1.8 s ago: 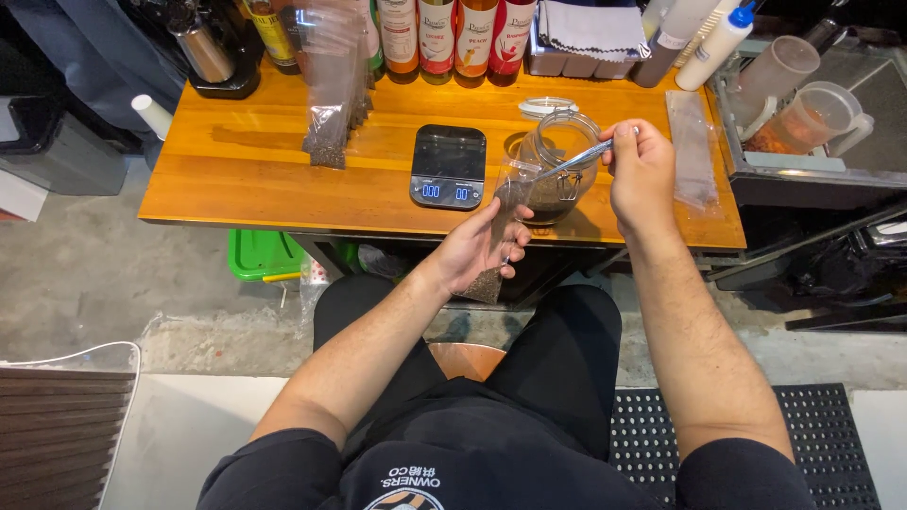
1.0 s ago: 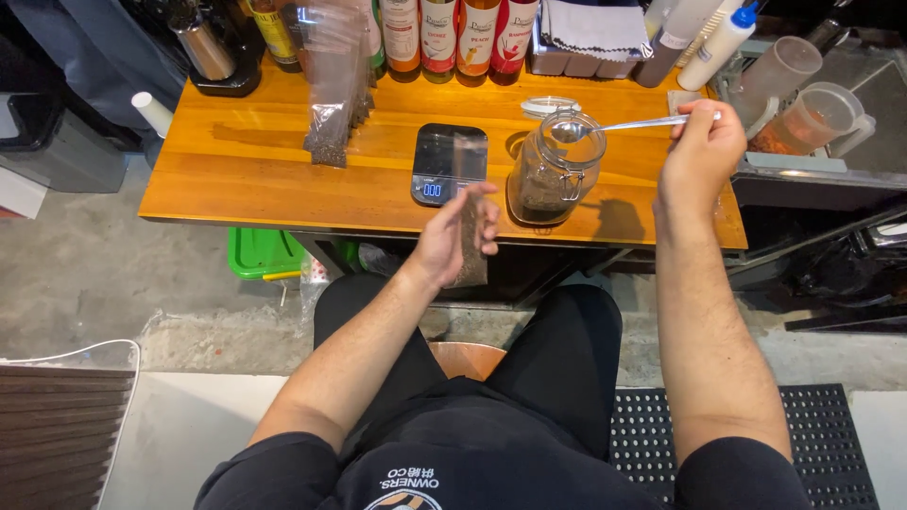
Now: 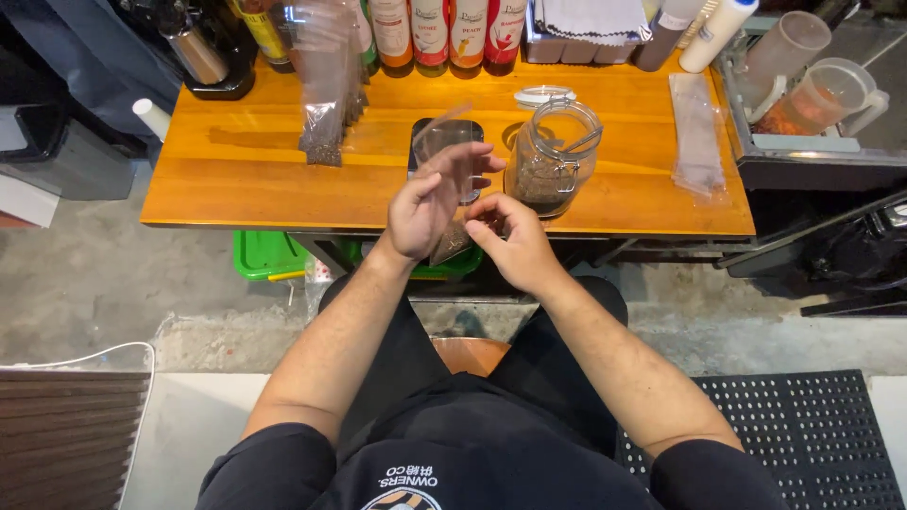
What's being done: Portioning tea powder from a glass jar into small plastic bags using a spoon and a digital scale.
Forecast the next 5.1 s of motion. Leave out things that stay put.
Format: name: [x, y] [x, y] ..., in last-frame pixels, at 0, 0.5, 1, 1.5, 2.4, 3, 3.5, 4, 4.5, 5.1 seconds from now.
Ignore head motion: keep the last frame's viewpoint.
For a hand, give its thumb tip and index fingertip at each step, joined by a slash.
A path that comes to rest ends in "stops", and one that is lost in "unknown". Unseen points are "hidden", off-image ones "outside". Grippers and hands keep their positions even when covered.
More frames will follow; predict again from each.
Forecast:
small clear plastic bag with tea powder: [448, 191] [451, 165] [449, 137] [445, 128] [445, 124] [436, 157] [455, 318] [466, 360] [475, 365] [481, 395]
left hand: [437, 180]/[488, 141] [452, 166]/[453, 161] [441, 122]/[434, 113] [402, 84]/[402, 90] [436, 103]/[431, 114] [439, 171]/[444, 177] [437, 321]/[443, 323] [460, 343]/[463, 346] [460, 349]/[465, 348] [466, 381]/[472, 376]
right hand: [465, 226]/[463, 213] [502, 238]/[501, 234] [485, 320]/[482, 318] [483, 317]/[481, 321] [484, 321]/[482, 318] [486, 319]/[483, 321] [480, 310]/[468, 322] [471, 352]/[469, 350] [490, 353]/[486, 352] [500, 389]/[494, 386]

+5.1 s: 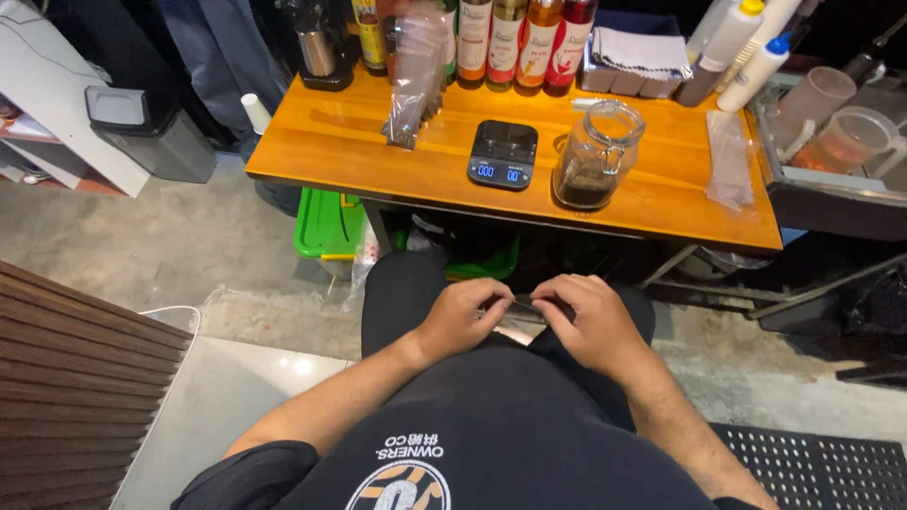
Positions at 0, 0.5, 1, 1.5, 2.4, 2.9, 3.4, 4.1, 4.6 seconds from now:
small clear plastic bag with tea powder: [522, 307] [531, 329] [531, 335] [532, 342] [541, 358] [536, 311] [530, 276] [523, 246] [519, 250]
left hand: [508, 301]/[513, 297] [516, 315]/[521, 315] [516, 324]/[521, 326] [517, 337]/[519, 339] [519, 346]/[517, 345] [514, 316]/[522, 318] [505, 277]/[507, 286] [495, 258]/[495, 262] [495, 260]/[494, 261]
right hand: [539, 304]/[533, 301] [552, 328]/[549, 327] [553, 327]/[550, 329] [558, 334]/[555, 338] [571, 354]/[568, 360] [566, 293]/[561, 300] [568, 259]/[557, 248] [542, 253]/[553, 218] [531, 261]/[529, 254]

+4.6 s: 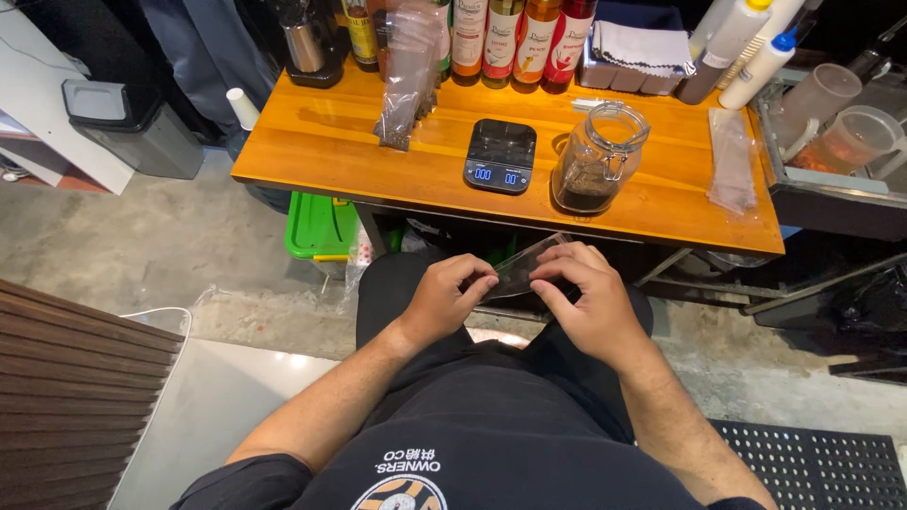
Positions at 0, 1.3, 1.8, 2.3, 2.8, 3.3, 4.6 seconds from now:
long metal spoon: [628, 142] [628, 142] [625, 140] [598, 141] [626, 138] [699, 117] [534, 239]
small clear plastic bag with tea powder: [522, 269] [499, 270] [494, 265] [485, 259] [475, 256] [479, 254] [497, 263]
left hand: [496, 277]/[495, 279] [502, 310]/[510, 301] [500, 304]/[505, 294] [492, 293]/[500, 289] [466, 260]/[498, 281] [474, 266]/[498, 287] [483, 273]/[504, 296]
right hand: [534, 282]/[533, 274] [635, 135]/[644, 121] [636, 131]/[648, 129] [600, 124]/[599, 128] [661, 113]/[640, 116] [795, 131]/[768, 124] [574, 194]/[555, 206]

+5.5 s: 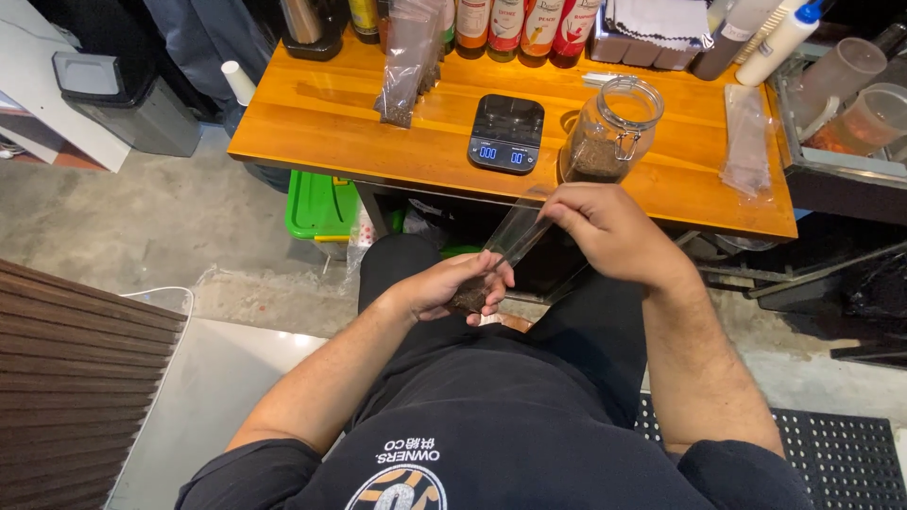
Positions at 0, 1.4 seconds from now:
long metal spoon: [529, 238] [551, 215]
right hand: [546, 201]/[546, 226] [601, 171]/[591, 195]

